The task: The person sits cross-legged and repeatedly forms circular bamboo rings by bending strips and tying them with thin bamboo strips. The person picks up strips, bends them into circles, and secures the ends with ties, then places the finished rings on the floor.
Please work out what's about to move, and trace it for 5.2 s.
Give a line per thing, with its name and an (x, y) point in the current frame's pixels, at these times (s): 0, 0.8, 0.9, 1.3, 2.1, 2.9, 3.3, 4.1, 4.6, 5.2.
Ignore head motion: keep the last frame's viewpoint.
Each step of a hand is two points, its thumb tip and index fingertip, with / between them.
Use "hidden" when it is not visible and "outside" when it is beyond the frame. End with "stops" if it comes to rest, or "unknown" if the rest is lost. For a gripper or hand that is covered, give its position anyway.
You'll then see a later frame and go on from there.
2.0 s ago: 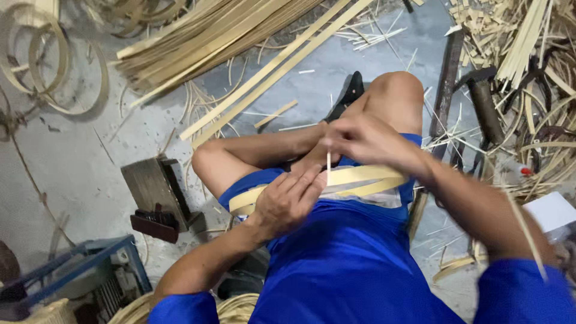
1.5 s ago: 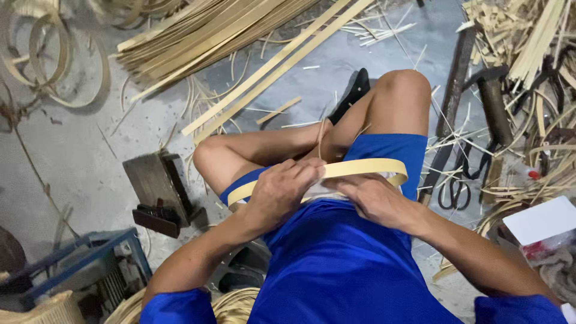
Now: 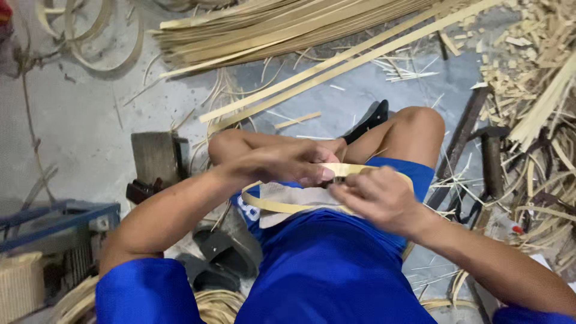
bamboo ring: (326, 187) (330, 185) (332, 186) (329, 186) (326, 186) (306, 171) (304, 108) (285, 97) (286, 100) (293, 116)
thin bamboo tie: (337, 178) (338, 175) (336, 184) (323, 151) (328, 154) (306, 148) (300, 131) (291, 136) (290, 139) (293, 147)
left hand: (327, 176)/(330, 178) (331, 171)/(332, 175) (332, 171)/(331, 166) (326, 182)/(330, 165) (328, 182)/(333, 168) (298, 133)/(304, 127) (286, 124)/(284, 112) (280, 142)/(280, 140) (279, 142)/(279, 140) (283, 153)/(283, 142)
right hand: (354, 186)/(348, 185) (350, 199)/(338, 188) (344, 203)/(334, 188) (335, 144)/(339, 150) (337, 146)/(341, 144) (333, 135)/(335, 131) (312, 140)/(309, 136) (294, 144)/(292, 133) (299, 151)/(295, 135) (296, 147)/(291, 147)

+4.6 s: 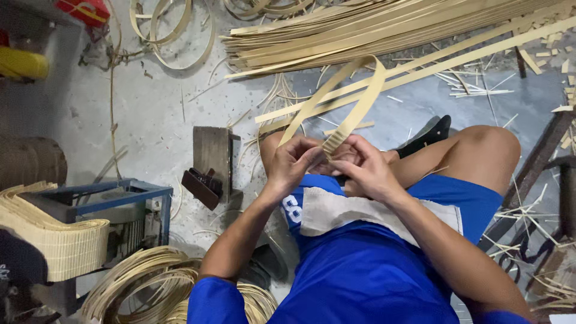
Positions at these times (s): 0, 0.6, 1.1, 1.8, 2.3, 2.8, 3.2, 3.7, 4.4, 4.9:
bamboo ring: (331, 110) (335, 126) (333, 134) (343, 94) (368, 123) (359, 148) (360, 130) (413, 150) (428, 59) hidden
thin bamboo tie: (330, 148) (332, 157) (332, 173) (344, 131) hidden hidden hidden hidden hidden hidden
left hand: (318, 150)/(319, 148) (322, 160)/(323, 150) (333, 175)/(331, 180) (325, 129)/(332, 125) (327, 131)/(340, 129) (307, 106)/(308, 93) (302, 72)/(299, 47) (323, 121)/(323, 92) (322, 101)/(319, 72) (219, 60)/(209, 46)
right hand: (338, 160)/(336, 145) (334, 157)/(329, 157) (334, 164)/(336, 153) (361, 140)/(360, 132) (388, 158)/(388, 166) (459, 117)/(457, 89) (449, 130)/(460, 99) (434, 73)/(452, 46) (553, 60)/(560, 27) (524, 120)/(504, 99)

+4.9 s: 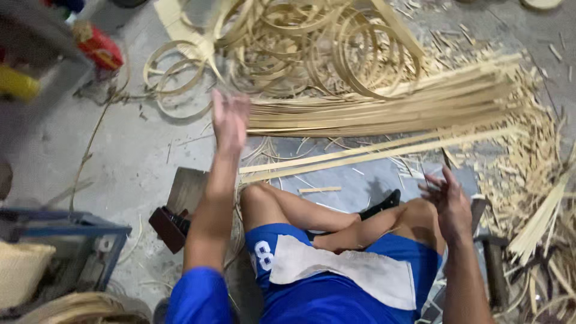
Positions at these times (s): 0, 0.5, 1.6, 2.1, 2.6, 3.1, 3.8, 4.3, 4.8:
long flat bamboo strip: (360, 150) (360, 150) (411, 167) (346, 194) (334, 172) (361, 181) (382, 177) (511, 167) (512, 171)
left hand: (234, 101)/(224, 90) (315, 148)/(314, 145) (288, 168)/(288, 169) (200, 185)/(201, 184) (200, 102)/(204, 104) (334, 191)/(335, 184) (347, 212)/(353, 204) (336, 214)/(343, 204) (328, 210)/(334, 201)
right hand: (457, 182)/(443, 168) (454, 197)/(440, 191) outside/(556, 210) unknown

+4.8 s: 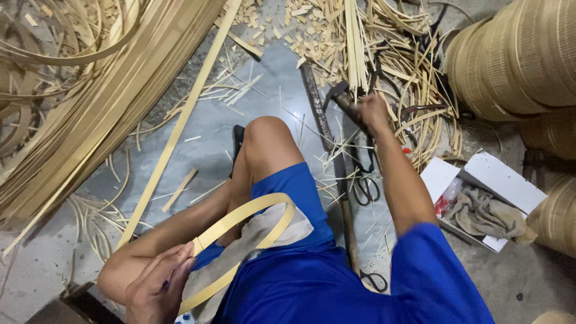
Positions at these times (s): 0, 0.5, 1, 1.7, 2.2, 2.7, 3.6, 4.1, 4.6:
long flat bamboo strip: (227, 248) (217, 252) (219, 258) (222, 257) (228, 250) (224, 255) (217, 254) (207, 257) (201, 265)
thin bamboo tie: hidden hidden (275, 301) (233, 185) (211, 221) (239, 300) (197, 240) (209, 299) (200, 273)
left hand: (191, 261)/(188, 246) (205, 261)/(199, 240) (215, 266)/(209, 245) (206, 259)/(211, 244) (222, 260)/(218, 244) (212, 258)/(207, 240) (214, 268)/(196, 252) (195, 262)/(188, 247) (195, 263)/(200, 247)
right hand: (354, 107)/(359, 101) (288, 202)/(291, 198) (243, 263)/(230, 263) (250, 249)/(229, 250) (206, 220)/(205, 219) (238, 267)/(213, 267) (195, 244)/(192, 245) (226, 283)/(196, 285) (218, 256)/(203, 255)

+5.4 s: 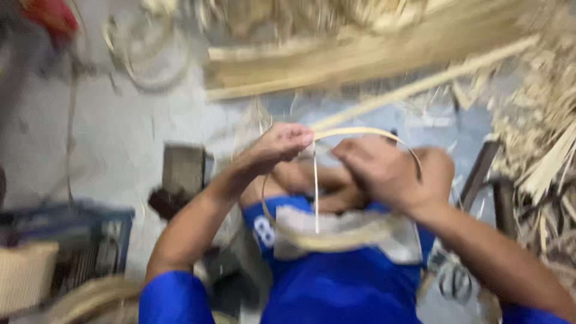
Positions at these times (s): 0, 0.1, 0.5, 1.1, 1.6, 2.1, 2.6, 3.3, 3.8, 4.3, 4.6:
long flat bamboo strip: (342, 189) (348, 192) (313, 113) (309, 107) (312, 105) (317, 125) (313, 135) (313, 107) (341, 134) (326, 145) (337, 132)
thin bamboo tie: (316, 184) (318, 176) (312, 145) (306, 151) (302, 145) (309, 157) (310, 171) (324, 138) hidden hidden hidden
left hand: (311, 142)/(317, 142) (307, 129)/(315, 133) (297, 131)/(295, 115) (295, 146)/(295, 138) (293, 148)/(294, 143) (301, 157)/(304, 149) (303, 167)/(305, 171) (309, 133)/(316, 129) (321, 143)/(327, 126) (283, 83)/(281, 69) (293, 95)/(280, 57)
right hand: (341, 163)/(331, 153) (330, 168)/(314, 154) (329, 153)/(322, 154) (316, 161)/(320, 157) (308, 152)/(313, 149) (307, 154)/(302, 150) (323, 164)/(323, 155) (333, 150)/(328, 145) (365, 155)/(360, 149) (397, 143)/(394, 115) (419, 140)/(422, 116)

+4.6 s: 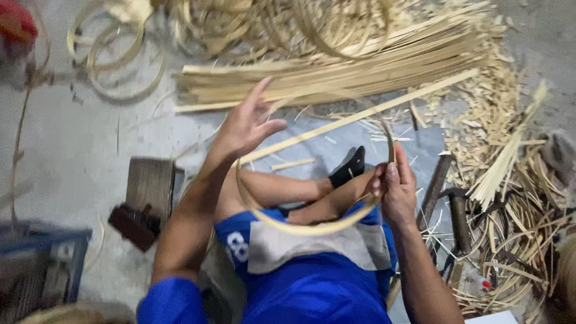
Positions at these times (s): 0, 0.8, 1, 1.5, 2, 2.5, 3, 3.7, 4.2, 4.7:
long flat bamboo strip: (315, 162) (322, 111) (313, 115) hidden hidden hidden hidden hidden hidden hidden
long flat bamboo strip: (351, 118) (351, 118) (351, 118) (351, 118) (341, 111) (325, 109) (424, 139) (411, 143) (403, 146) (391, 113)
left hand: (277, 126)/(267, 92) (246, 130)/(255, 130) (248, 129)/(252, 116) (164, 76)/(158, 74) (282, 142)/(279, 134) (279, 126)/(278, 124) (293, 146)/(292, 141) (221, 144)/(223, 143) (170, 133)/(176, 127) (240, 99)/(245, 99)
right hand: (387, 172)/(389, 151) (393, 117)/(397, 86) (385, 138)/(386, 114) (408, 165)/(409, 147) (412, 172)/(409, 164) (407, 166)/(403, 159) (399, 146)/(389, 147) (436, 155)/(431, 153) outside unknown

